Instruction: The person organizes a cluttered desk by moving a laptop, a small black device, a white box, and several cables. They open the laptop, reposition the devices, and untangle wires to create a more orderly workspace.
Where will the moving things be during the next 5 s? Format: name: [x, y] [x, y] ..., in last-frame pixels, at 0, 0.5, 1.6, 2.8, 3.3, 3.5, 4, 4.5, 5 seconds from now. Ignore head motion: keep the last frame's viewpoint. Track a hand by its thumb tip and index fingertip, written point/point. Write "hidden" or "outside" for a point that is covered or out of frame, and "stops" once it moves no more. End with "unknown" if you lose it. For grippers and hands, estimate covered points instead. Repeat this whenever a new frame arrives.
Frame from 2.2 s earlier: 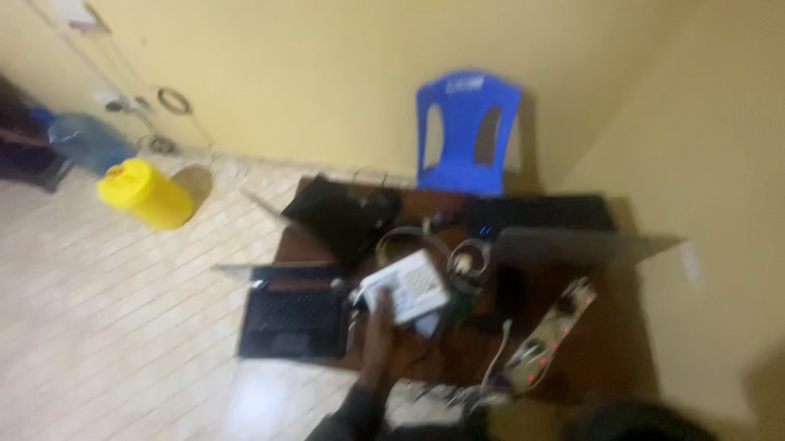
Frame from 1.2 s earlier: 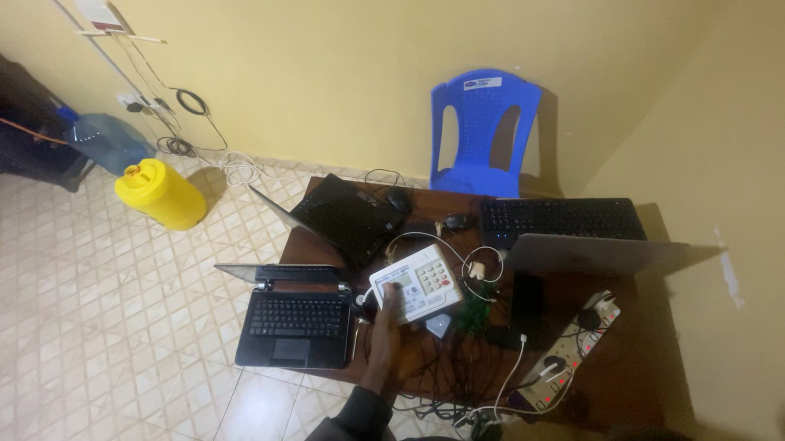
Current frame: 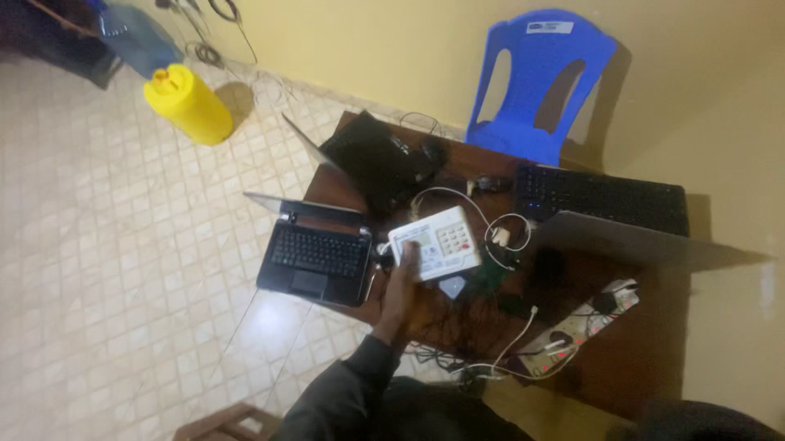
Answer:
white keypad device: [434, 245] [408, 239] [360, 241] [398, 257] [388, 254] [375, 250] [379, 233] [385, 252] [396, 249]
black power adapter brick: hidden [454, 266] [443, 252] [448, 267] [448, 269] [452, 251] [459, 206] [469, 244] [449, 246]
left hand: [395, 246]/[410, 239] [384, 241]/[400, 239] [333, 247]/[358, 238] [376, 256]/[401, 258] [353, 254]/[389, 246] [341, 258]/[371, 245] [342, 241]/[380, 229] [376, 262]/[397, 264] [398, 263]/[400, 258]
right hand: [697, 227]/outside [459, 249]/[468, 231] [453, 266]/[456, 240] [441, 281]/[441, 254] [454, 278]/[453, 251] [475, 266]/[474, 233] [474, 217]/[480, 198] [478, 251]/[483, 244] [454, 286]/[462, 265]

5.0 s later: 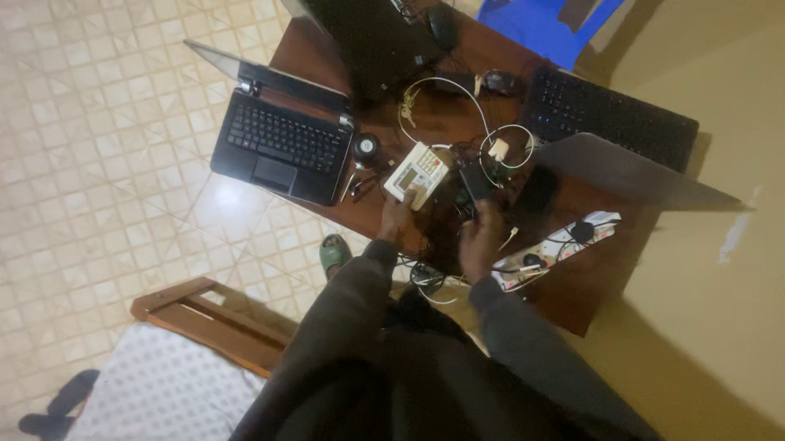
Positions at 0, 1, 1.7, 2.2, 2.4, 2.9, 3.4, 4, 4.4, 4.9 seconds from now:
black power adapter brick: [475, 181] [495, 190] stops
black power cable with plug: hidden [444, 241] [422, 206] [442, 205] [446, 206] [460, 199] [459, 198] [451, 225] [463, 223] [475, 214]
left hand: [412, 189]/[414, 183] [442, 226]/[438, 227] [417, 172]/[425, 180] [434, 184]/[434, 184] [444, 185]/[442, 186] [457, 191]/[457, 181] [460, 198]/[468, 186] [403, 169]/[408, 160] [434, 201]/[431, 160] [449, 197]/[450, 153]
right hand: [469, 224]/[483, 204] [527, 201]/[524, 203] [421, 231]/[423, 220] [451, 229]/[454, 218] [448, 229]/[456, 216] [471, 214]/[467, 203] [457, 213]/[464, 198] [531, 220]/[522, 216] [538, 220]/[536, 201] [541, 205]/[525, 184]

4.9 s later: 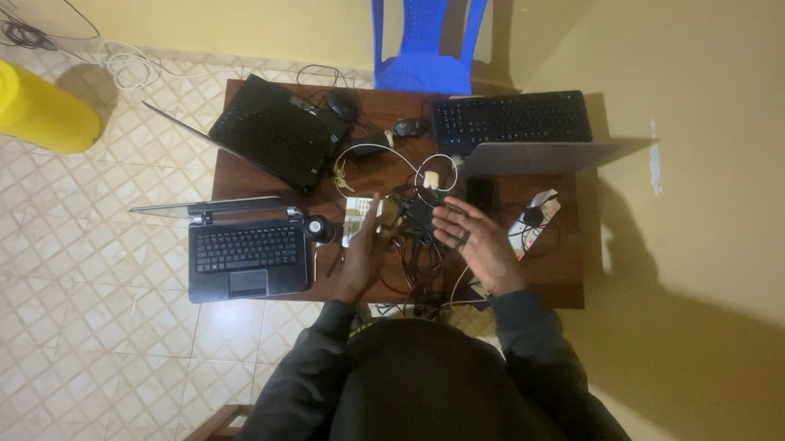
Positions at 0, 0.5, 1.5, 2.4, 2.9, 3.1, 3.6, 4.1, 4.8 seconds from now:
black power cable with plug: [412, 239] [407, 231] [412, 231] [403, 220] [402, 217] [401, 216] [397, 218] [400, 220] [395, 243]
left hand: [389, 232]/[373, 195] [420, 255]/[407, 205] [418, 247]/[408, 206] [403, 230]/[403, 199] [399, 230]/[401, 200] [398, 227]/[401, 199] [402, 220]/[385, 191] [401, 205]/[378, 169] [373, 211]/[361, 190]
right hand: [458, 211]/[445, 198] [416, 239]/[415, 212] [419, 232]/[416, 213] [410, 228]/[407, 212] [409, 229]/[406, 214] [407, 228]/[405, 213] [412, 229]/[405, 209] [407, 239]/[401, 230] [413, 256]/[414, 247]

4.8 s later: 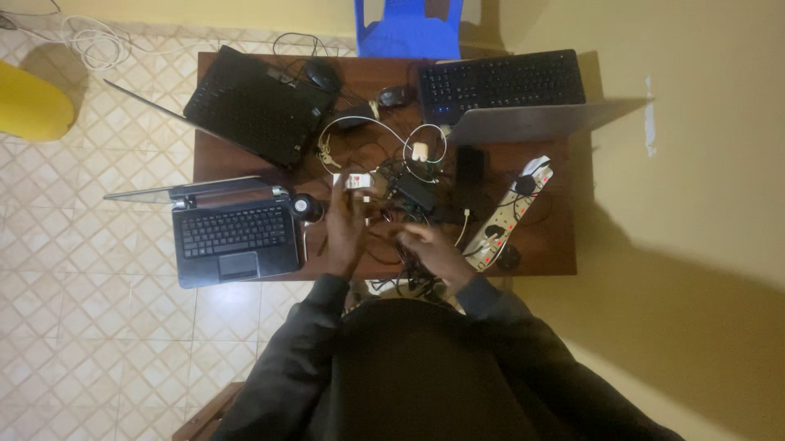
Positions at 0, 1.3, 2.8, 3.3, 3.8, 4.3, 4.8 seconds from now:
white keypad device: [352, 196] [352, 196] [352, 196] [352, 196] [362, 185] [346, 223] [310, 270]
black power cable with plug: [384, 222] [381, 168] [413, 226] [449, 241] [437, 236] [437, 236] [386, 211]
left hand: [359, 190]/[347, 168] [332, 180]/[336, 164] [400, 245]/[404, 233] [447, 279]/[453, 242] [390, 203]/[349, 179] [372, 245]/[317, 220] [334, 289]/[295, 263]
right hand: [403, 235]/[405, 225] [447, 174]/[441, 172] [432, 189]/[430, 195] [466, 206]/[454, 211] [498, 201]/[480, 205] [442, 164]/[433, 164] [392, 202]/[388, 200]

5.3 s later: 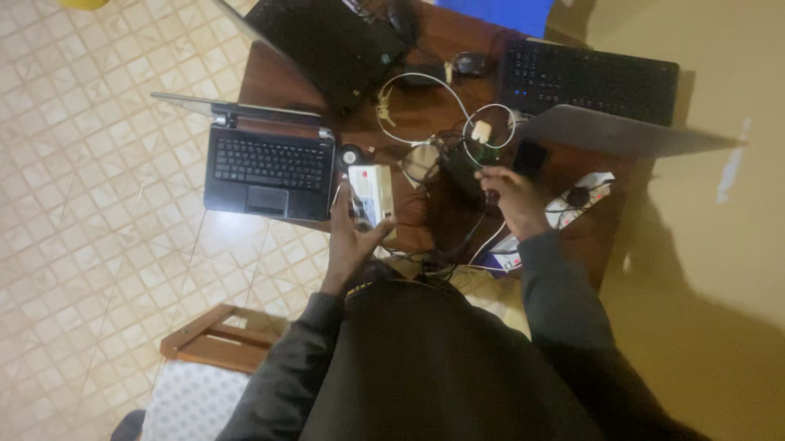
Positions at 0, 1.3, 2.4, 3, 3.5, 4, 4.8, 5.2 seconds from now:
white keypad device: [370, 197] [410, 172] stops
black power cable with plug: [481, 192] [520, 215] [711, 178] [733, 276] [637, 201] [461, 198] [475, 149] [520, 148]
left hand: [396, 221]/[342, 179] [431, 180]/[439, 166] [374, 209]/[352, 192] [429, 161]/[417, 134] [435, 172]/[427, 159] [448, 184]/[455, 180] [392, 174]/[389, 173] [443, 180]/[418, 136]
right hand: [487, 179]/[479, 176] [567, 208]/[566, 197] outside outside [675, 231]/[636, 219] [457, 202]/[445, 189] [526, 151]/[514, 136] [528, 134]/[511, 117]

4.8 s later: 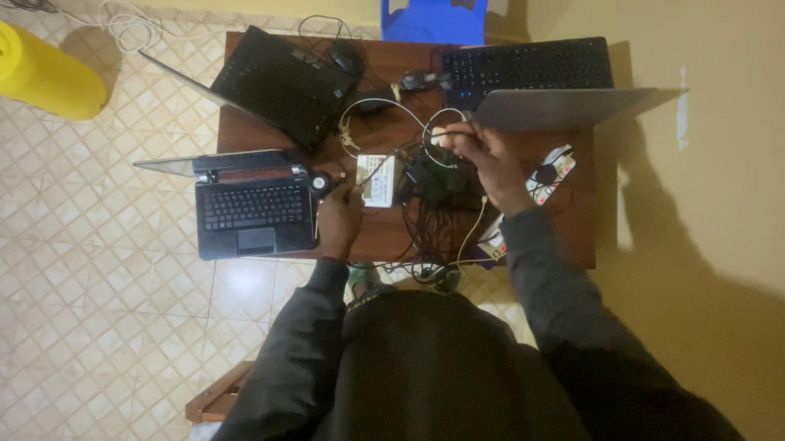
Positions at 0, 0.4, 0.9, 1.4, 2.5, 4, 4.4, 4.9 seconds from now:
black power adapter brick: [426, 183] [426, 183] [426, 183] [425, 180] [511, 126] [369, 189] [374, 204] [377, 222]
black power cable with plug: [411, 145] [429, 132] [353, 153] [313, 167] [284, 158] [363, 238] [343, 261] [307, 273]
left hand: [358, 188]/[357, 188] [392, 179]/[363, 146] [342, 151]/[356, 153] [330, 175]/[341, 164] [325, 160]/[330, 132] [365, 187]/[345, 163] [371, 199]/[355, 179] [376, 211]/[366, 199]
right hand: [460, 138]/[451, 130] [450, 122]/[438, 112] [448, 165]/[449, 159] [421, 199]/[427, 180] [537, 147]/[521, 138] [412, 247]/[409, 243] [462, 201]/[459, 191] [507, 138]/[498, 130]

